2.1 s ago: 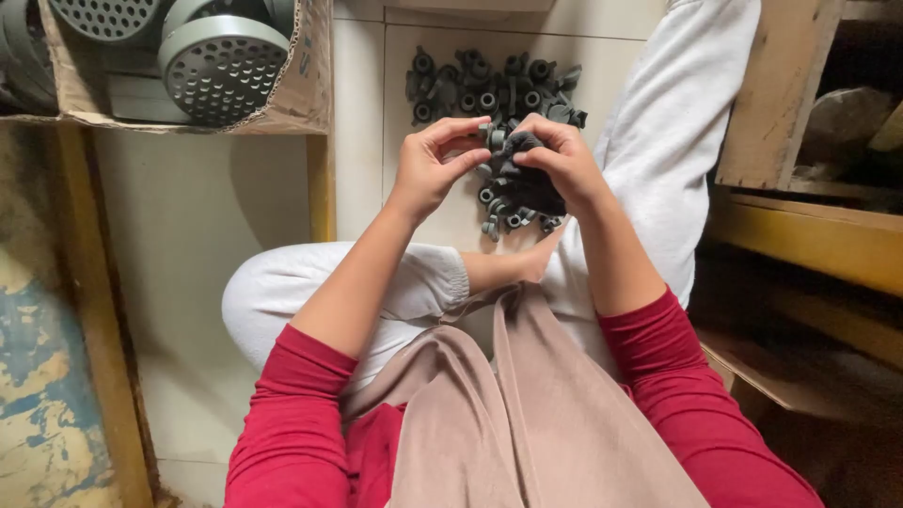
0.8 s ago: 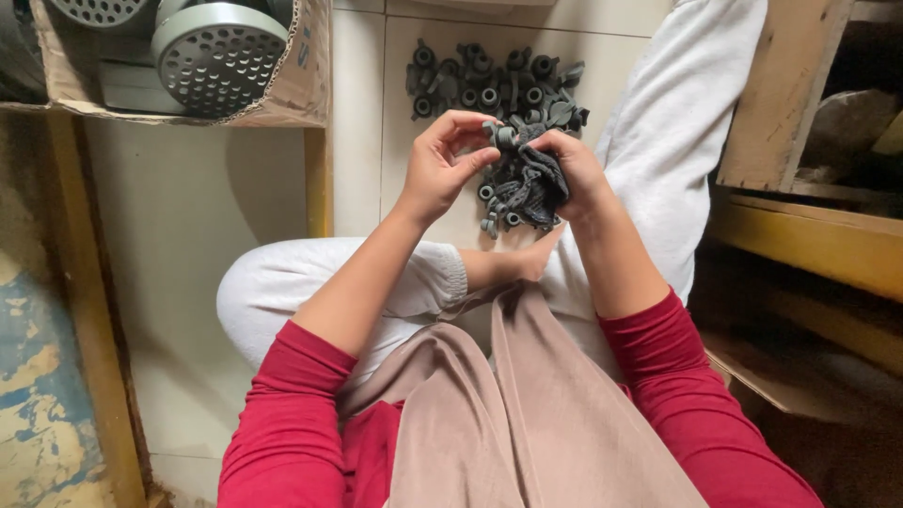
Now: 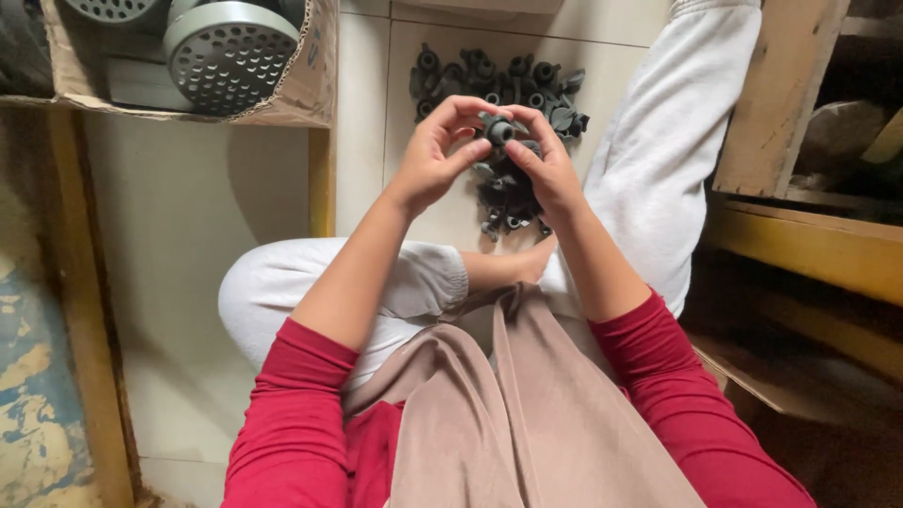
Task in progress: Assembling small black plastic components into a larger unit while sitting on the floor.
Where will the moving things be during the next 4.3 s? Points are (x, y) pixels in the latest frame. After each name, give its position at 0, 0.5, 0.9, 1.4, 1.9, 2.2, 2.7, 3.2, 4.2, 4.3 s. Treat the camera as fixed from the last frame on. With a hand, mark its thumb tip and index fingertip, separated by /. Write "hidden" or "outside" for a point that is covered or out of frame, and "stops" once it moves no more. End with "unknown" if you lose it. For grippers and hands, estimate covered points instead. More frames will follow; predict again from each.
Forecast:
dark gray cloth: (518, 172) (545, 149) (543, 147) (541, 143) (510, 133) (512, 132) (498, 149) (522, 134) (528, 133) (531, 140)
small gray plastic knob: (497, 130) (542, 94) hidden hidden hidden hidden hidden hidden hidden hidden
small gray plastic knob: hidden hidden hidden (479, 173) (484, 131) (487, 135) (491, 132) (500, 122) (497, 137) (503, 142)
left hand: (490, 140)/(492, 109) (472, 150)/(468, 106) (478, 184)/(485, 178) (465, 180)/(467, 176) (481, 140)/(479, 121) (488, 152)/(487, 123) (492, 141)/(492, 119) (497, 133)/(502, 109) (504, 149)/(503, 130) (506, 156)/(507, 132)
right hand: (506, 144)/(503, 112) (544, 99)/(544, 94) unknown

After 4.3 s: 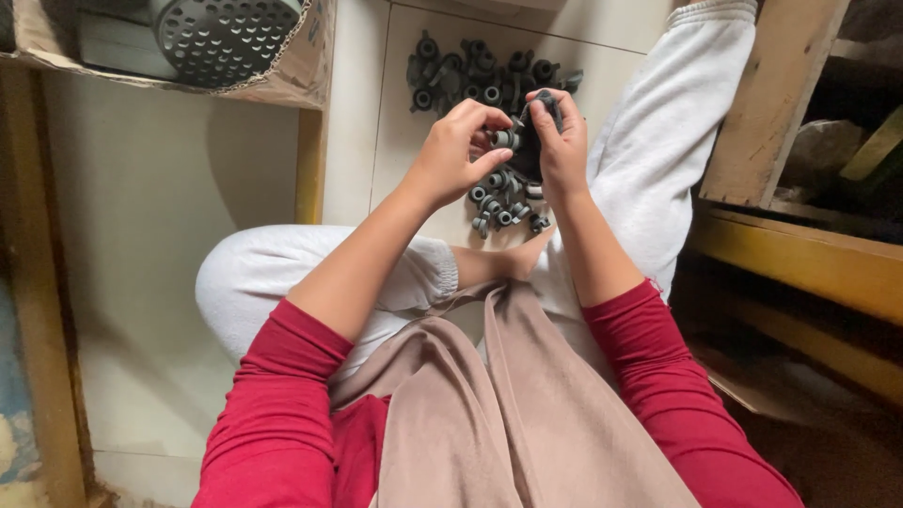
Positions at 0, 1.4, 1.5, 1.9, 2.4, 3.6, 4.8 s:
dark gray cloth: (532, 138) (516, 142) (527, 140) (546, 132) (530, 134) (512, 150) (513, 138)
small gray plastic knob: (505, 138) (503, 114) (505, 113) (508, 116) (506, 122) (500, 117) (491, 125)
left hand: (507, 152)/(509, 128) (487, 115)/(496, 102) (484, 114)/(494, 98) (494, 117)/(494, 112) (498, 126)/(488, 131) (507, 140)/(490, 105) (496, 134)/(492, 128)
right hand: (536, 102)/(530, 101) (534, 115)/(531, 89) (548, 107)/(536, 84) (526, 117)/(527, 106) (532, 109)/(531, 97) (519, 115)/(513, 99) (506, 142)/(503, 119)

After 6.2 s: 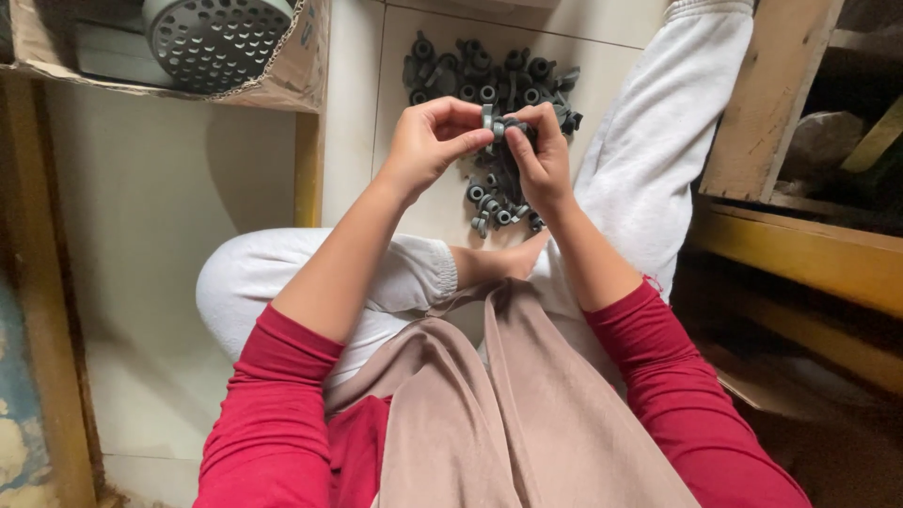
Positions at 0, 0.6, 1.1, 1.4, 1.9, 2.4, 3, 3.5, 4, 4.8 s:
dark gray cloth: (516, 150) (517, 140) (531, 122) (514, 177) (540, 118) outside (536, 141) (523, 147) (540, 135) (546, 122)
small gray plastic knob: (492, 123) (490, 129) (495, 130) (501, 121) (547, 64) hidden hidden hidden hidden hidden
small gray plastic knob: hidden hidden hidden hidden hidden hidden hidden hidden (497, 137) (518, 135)
left hand: (492, 136)/(486, 118) (483, 140)/(477, 65) (499, 150)/(472, 58) (492, 138)/(487, 64) (483, 177)/(484, 111) (469, 212)/(484, 194) (476, 200)/(476, 193) (476, 202)/(478, 183) (490, 146)/(492, 126) (508, 139)/(517, 117)
right hand: (513, 128)/(511, 124) (491, 128)/(499, 113) (528, 103)/(532, 97) (521, 117)/(493, 97) (563, 62)/(539, 58) outside (545, 138)/(540, 129) (535, 134)/(534, 125) (546, 118)/(542, 109) (544, 104)/(535, 83)

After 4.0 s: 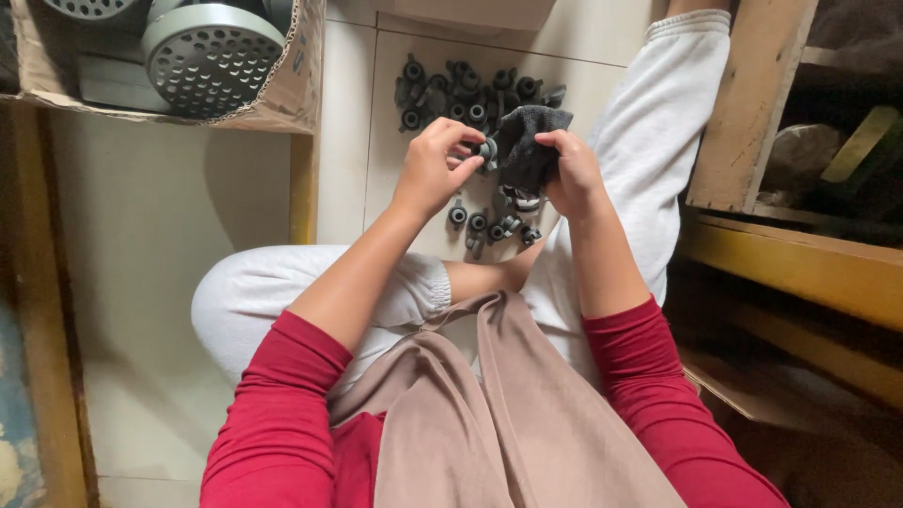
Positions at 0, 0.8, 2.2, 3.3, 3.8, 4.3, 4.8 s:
dark gray cloth: (528, 148) (531, 135) (501, 159) (529, 126) (497, 164) (505, 150) (494, 163)
small gray plastic knob: (485, 151) (505, 149) (491, 126) (506, 144) (492, 139) (485, 148) (482, 142)
left hand: (479, 160)/(480, 140) (496, 153)/(503, 131) (487, 141)/(492, 123) (489, 152)/(495, 144) (479, 153)/(486, 139) (490, 164)/(485, 147) (478, 158)/(476, 139)
right hand: (533, 132)/(530, 123) (528, 119)/(519, 99) (527, 115)/(491, 110) (534, 107)/(518, 99) (492, 128)/(484, 116) (500, 121)/(497, 110) (483, 137)/(475, 117)

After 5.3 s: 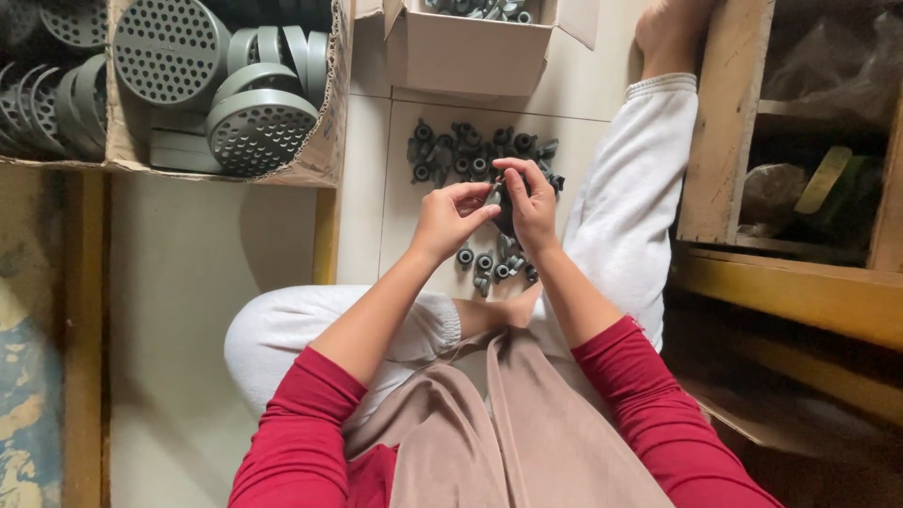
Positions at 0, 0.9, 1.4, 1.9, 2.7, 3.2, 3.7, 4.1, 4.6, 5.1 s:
dark gray cloth: (505, 209) (504, 221) (503, 227) (510, 196) (508, 194) (515, 188) (496, 215) (506, 214) (504, 217) (516, 226)
left hand: (498, 210)/(491, 186) (499, 212)/(508, 198) (503, 216)/(491, 196) (498, 206)/(487, 200) (496, 204)/(491, 205) (500, 201)/(499, 195) (489, 202)/(488, 172) (489, 203)/(495, 174) (497, 207)/(495, 180) (484, 192)/(483, 163)
right hand: (511, 168)/(496, 161) (507, 170)/(485, 188) (505, 171)/(501, 193) (503, 177)/(500, 187) (502, 174)/(503, 187) (518, 169)/(512, 176) (522, 171)/(508, 179) (519, 164)/(503, 175) (513, 166)/(504, 170) (521, 166)/(496, 182)

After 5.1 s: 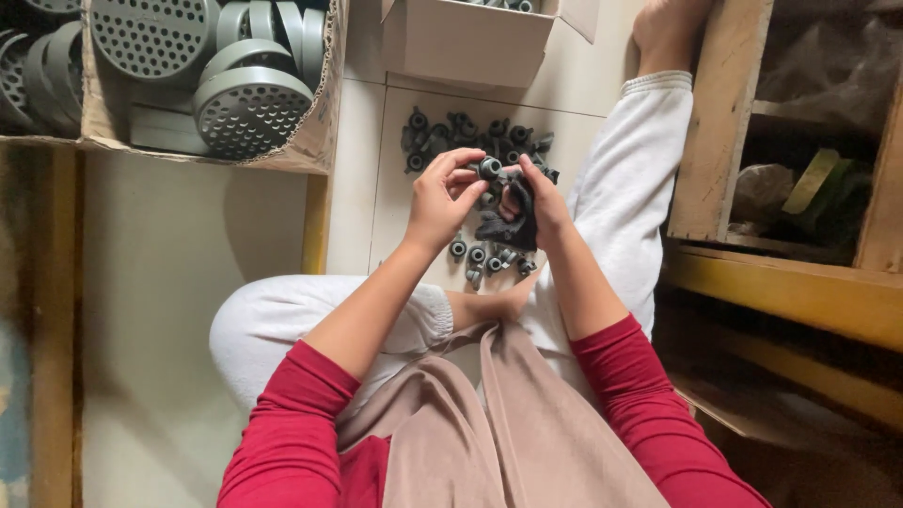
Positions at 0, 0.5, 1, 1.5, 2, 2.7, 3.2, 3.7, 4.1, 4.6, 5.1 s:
dark gray cloth: (514, 220) (513, 181) (509, 42) (516, 203) (483, 202) (494, 206) (516, 167) (522, 176) (510, 190) (517, 178) (508, 191)
small gray plastic knob: (488, 168) (506, 136) hidden hidden hidden hidden hidden hidden hidden hidden hidden
small gray plastic knob: hidden hidden hidden hidden (469, 176) (479, 183) (484, 171) (508, 189) (494, 176) (493, 174) (496, 191)
left hand: (483, 185)/(483, 155) (484, 209)/(471, 168) (467, 254)/(474, 236) (463, 237)/(463, 235) (468, 186)/(465, 166) (488, 192)/(485, 179) (477, 171)/(483, 157) (500, 189)/(505, 179) (485, 177)/(495, 173) (483, 176)/(488, 184) (489, 189)/(487, 203)
right hand: (521, 160)/(495, 175) (519, 131)/(508, 132) outside (519, 202)/(503, 171) (490, 189)/(493, 174) (492, 176)/(487, 185) (548, 163)/(516, 135) (536, 163)/(511, 166) (523, 180)/(499, 149) (537, 163)/(511, 149) (513, 164)/(494, 168)

